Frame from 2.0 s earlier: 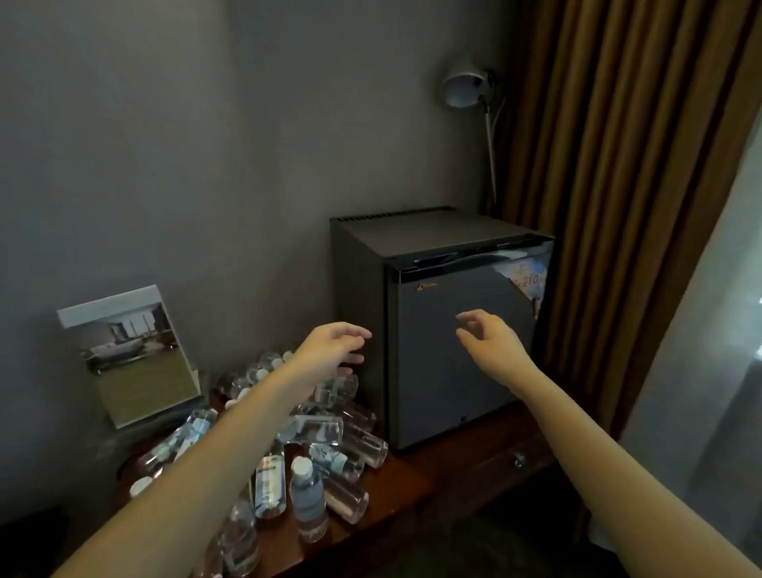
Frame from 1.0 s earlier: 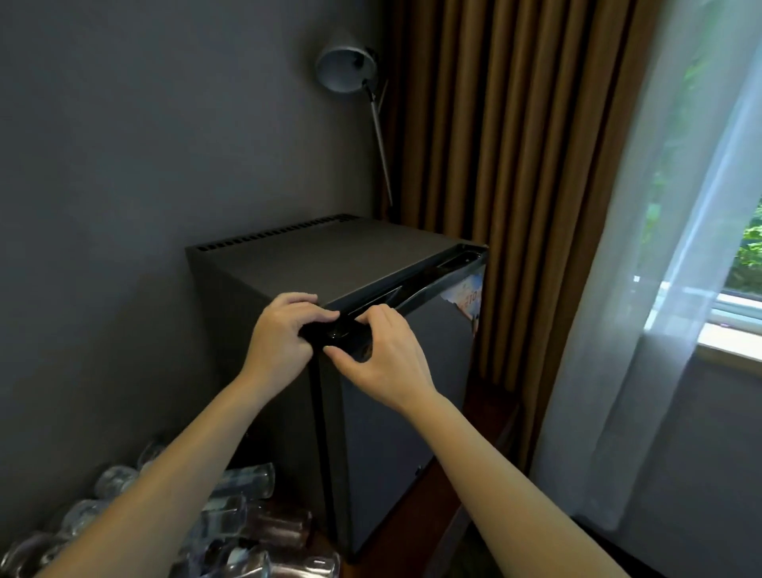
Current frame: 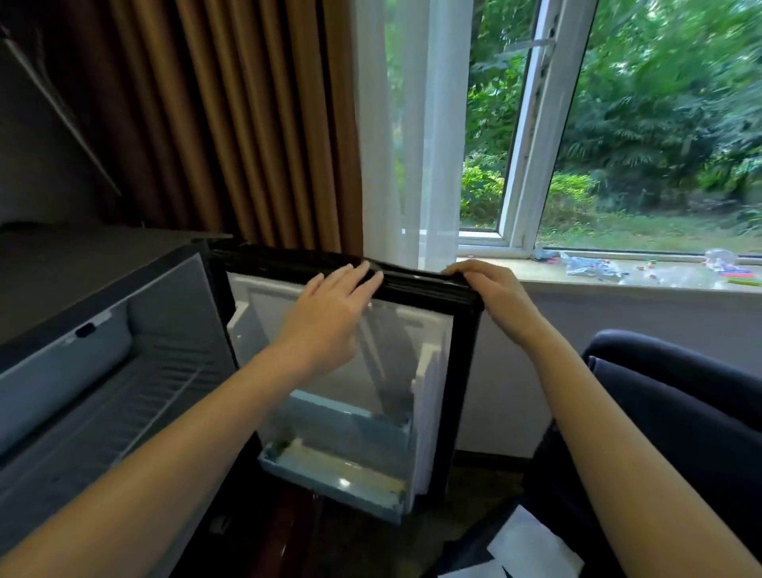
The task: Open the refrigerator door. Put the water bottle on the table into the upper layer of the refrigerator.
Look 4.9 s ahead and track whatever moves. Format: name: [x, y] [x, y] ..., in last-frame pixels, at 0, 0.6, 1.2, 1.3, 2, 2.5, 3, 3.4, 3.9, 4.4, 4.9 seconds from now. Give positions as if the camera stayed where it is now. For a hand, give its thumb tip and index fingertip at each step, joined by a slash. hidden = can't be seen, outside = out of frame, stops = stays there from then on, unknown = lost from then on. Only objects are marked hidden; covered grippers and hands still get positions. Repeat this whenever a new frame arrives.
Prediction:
mini refrigerator door: [345, 381] [353, 319] [353, 303] [354, 303] [357, 309] [357, 309] [357, 309] hidden hidden hidden hidden
left hand: [347, 314]/[379, 261] [346, 267]/[358, 219] [324, 272]/[335, 221] [315, 276]/[326, 223] [145, 404]/[145, 345] outside outside outside outside outside outside
right hand: [464, 275]/[440, 276] [434, 246]/[429, 207] [422, 243]/[417, 204] [422, 246]/[417, 203] [245, 314]/[217, 290] outside outside outside outside outside outside

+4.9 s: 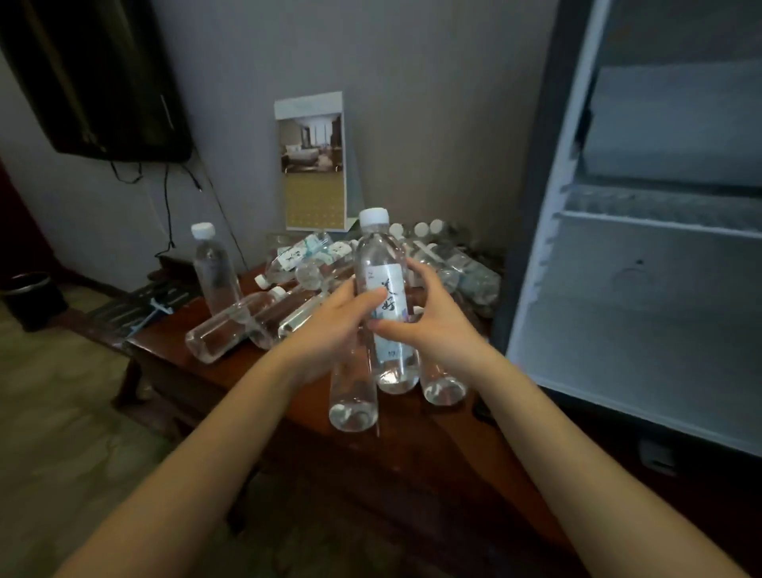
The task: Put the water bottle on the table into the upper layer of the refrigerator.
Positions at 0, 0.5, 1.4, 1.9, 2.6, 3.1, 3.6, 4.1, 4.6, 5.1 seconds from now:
clear water bottle with white cap: [387, 304] [636, 148] [627, 108] [614, 109] stops
clear water bottle with white cap: [354, 387] [354, 387] [354, 387] [354, 387] [354, 387] [341, 373] [344, 372] [379, 342] [562, 239] outside
left hand: [389, 287]/[394, 278] [652, 139]/[643, 104] [607, 142]/[589, 98] [602, 189]/[617, 136] [350, 325]/[367, 318] [311, 411]/[338, 389] [322, 364]/[344, 372] [380, 313]/[378, 311] [577, 229]/[573, 193] [761, 92]/[744, 59]
right hand: [369, 324]/[393, 256] [608, 183]/[688, 93] [595, 147]/[645, 115] [590, 187]/[625, 160] [468, 295]/[466, 294] [318, 377]/[359, 358] [340, 390]/[350, 374] [374, 379]/[359, 365] [518, 300]/[535, 238] [689, 161]/[740, 110]

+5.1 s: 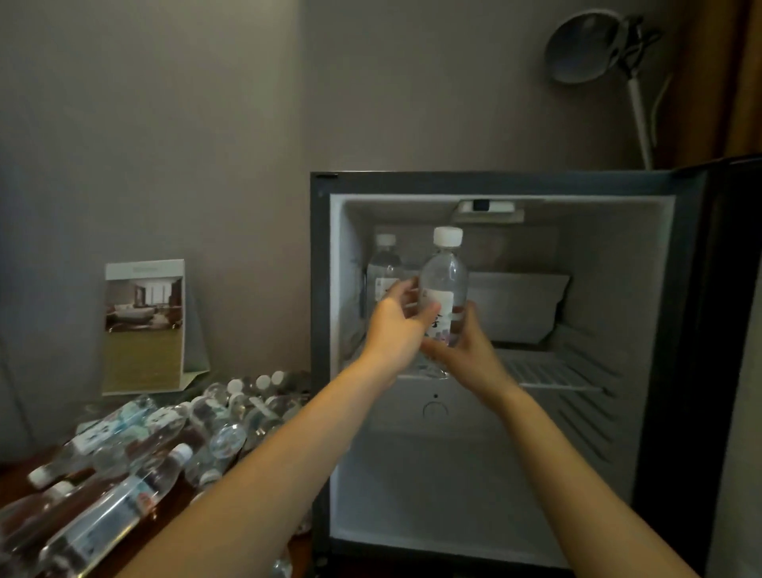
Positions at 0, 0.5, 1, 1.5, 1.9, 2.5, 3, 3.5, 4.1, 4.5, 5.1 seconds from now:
clear water bottle with white cap: [442, 304] [427, 295] [428, 292] [425, 293] [423, 299] stops
left hand: [434, 302]/[426, 281] [408, 328]/[382, 293] [402, 325]/[369, 292] [403, 336]/[372, 285] [226, 419]/[237, 363] unknown
right hand: [415, 338]/[437, 306] [405, 331]/[418, 316] [407, 327]/[430, 308] [406, 324]/[440, 308] [298, 354]/[297, 353] outside outside outside outside outside outside

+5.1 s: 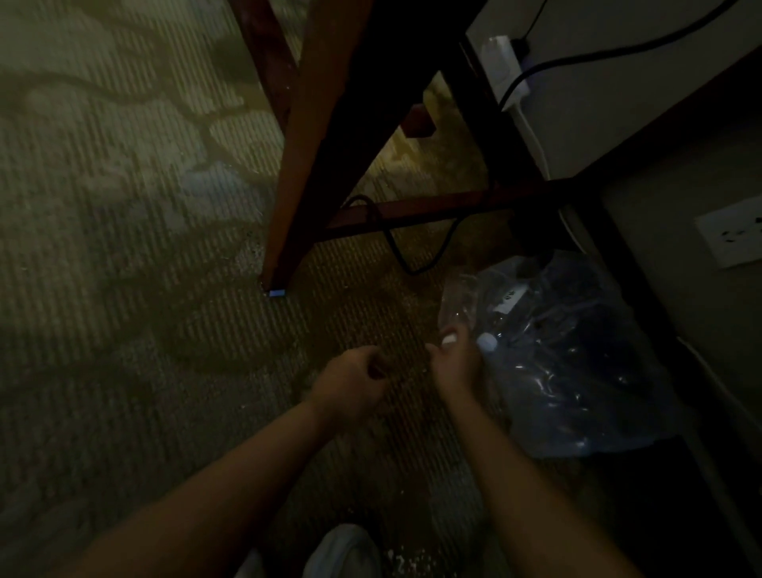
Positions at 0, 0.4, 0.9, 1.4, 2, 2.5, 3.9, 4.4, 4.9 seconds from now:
clear water bottle with white cap: [457, 310] [423, 391] hidden hidden hidden hidden hidden hidden hidden
left hand: [388, 374]/[388, 364] [342, 419]/[342, 379] unknown
right hand: [429, 345]/[437, 335] [444, 333]/[463, 335] unknown

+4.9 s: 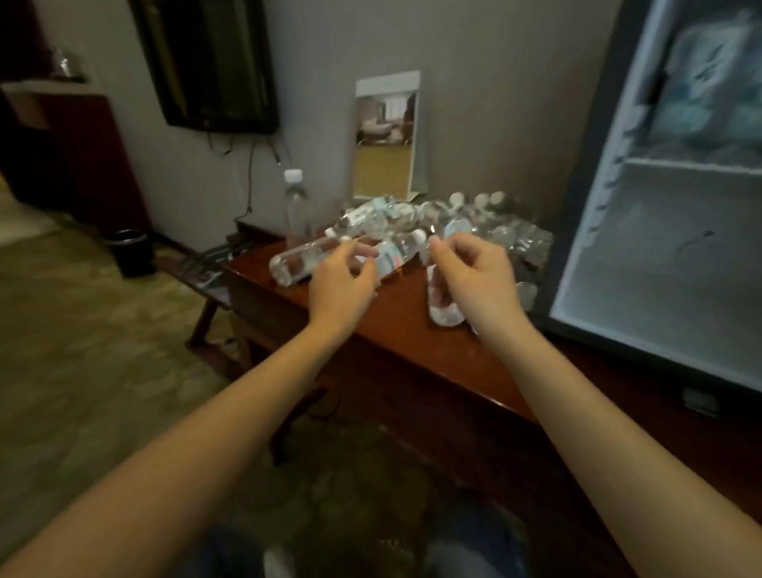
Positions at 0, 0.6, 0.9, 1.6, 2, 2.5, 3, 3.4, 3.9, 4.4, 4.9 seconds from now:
clear water bottle with white cap: hidden [378, 404] [378, 404] [377, 408] [380, 415] [350, 444] [261, 415] [243, 394] [470, 243] outside outside
clear plastic wrapping bag: [405, 409] [405, 409] [405, 409] [405, 409] [405, 409] [379, 425] [373, 424] [373, 424] hidden hidden hidden
left hand: [370, 261]/[380, 260] [251, 435]/[255, 430] [258, 444]/[262, 443] [319, 454]/[320, 453] [324, 460]/[323, 459] [290, 452]/[291, 448] [253, 447]/[249, 402] [242, 435]/[226, 396] [470, 310]/[437, 254] outside outside
right hand: [432, 239]/[432, 273] [336, 468]/[332, 473] [349, 461]/[346, 465] [375, 439]/[378, 423] [380, 433]/[382, 423] [354, 453]/[356, 448] [271, 424]/[273, 419] [271, 385]/[255, 388] [416, 300]/[541, 180] outside outside

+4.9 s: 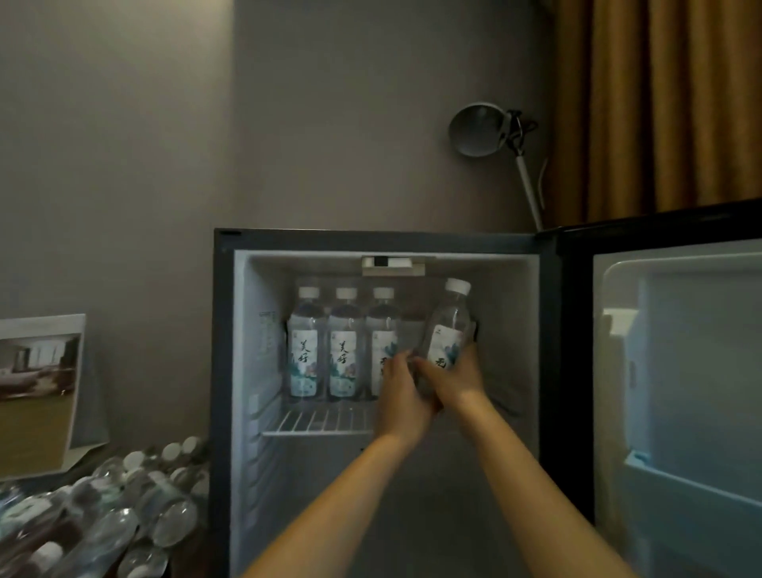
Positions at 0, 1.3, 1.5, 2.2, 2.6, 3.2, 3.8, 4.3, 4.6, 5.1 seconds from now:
clear water bottle with white cap: [444, 340] [422, 345] stops
clear water bottle with white cap: hidden outside outside outside outside outside [436, 374] [458, 351] stops
left hand: [444, 386]/[417, 348] [174, 510]/[189, 479] outside/[54, 560] outside outside [242, 544]/[241, 525] [458, 362]/[427, 313] [448, 379]/[434, 360] [429, 389]/[436, 367] [442, 394]/[447, 376]
right hand: [412, 361]/[433, 344] [278, 450]/[297, 416] [156, 558]/[161, 514] outside outside outside [412, 409]/[441, 371] [435, 385]/[454, 360] [451, 379]/[487, 349] [457, 383]/[475, 347]

